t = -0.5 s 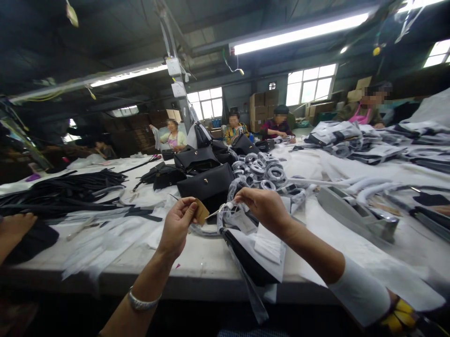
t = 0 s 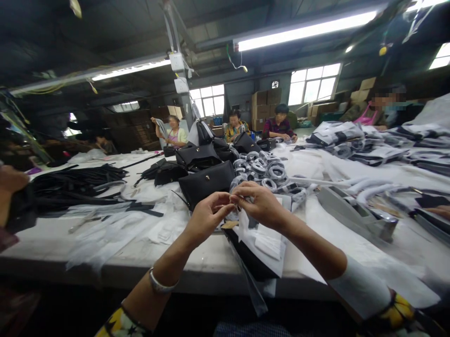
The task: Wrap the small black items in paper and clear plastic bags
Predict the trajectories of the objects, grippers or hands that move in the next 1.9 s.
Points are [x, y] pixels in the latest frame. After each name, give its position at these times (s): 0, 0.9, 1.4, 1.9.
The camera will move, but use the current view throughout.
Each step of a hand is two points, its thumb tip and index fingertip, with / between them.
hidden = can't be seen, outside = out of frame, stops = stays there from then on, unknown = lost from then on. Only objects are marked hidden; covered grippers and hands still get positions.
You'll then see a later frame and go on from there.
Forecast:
brown and white hang tag with string: [229, 224] [221, 231] [232, 230] [249, 218]
left hand: [234, 205]/[233, 200] [225, 184]/[223, 185] [220, 186]/[221, 188] [215, 217]/[213, 218]
right hand: [232, 197]/[232, 203] [243, 228]/[238, 202] [230, 222]/[229, 212] [238, 208]/[239, 215]

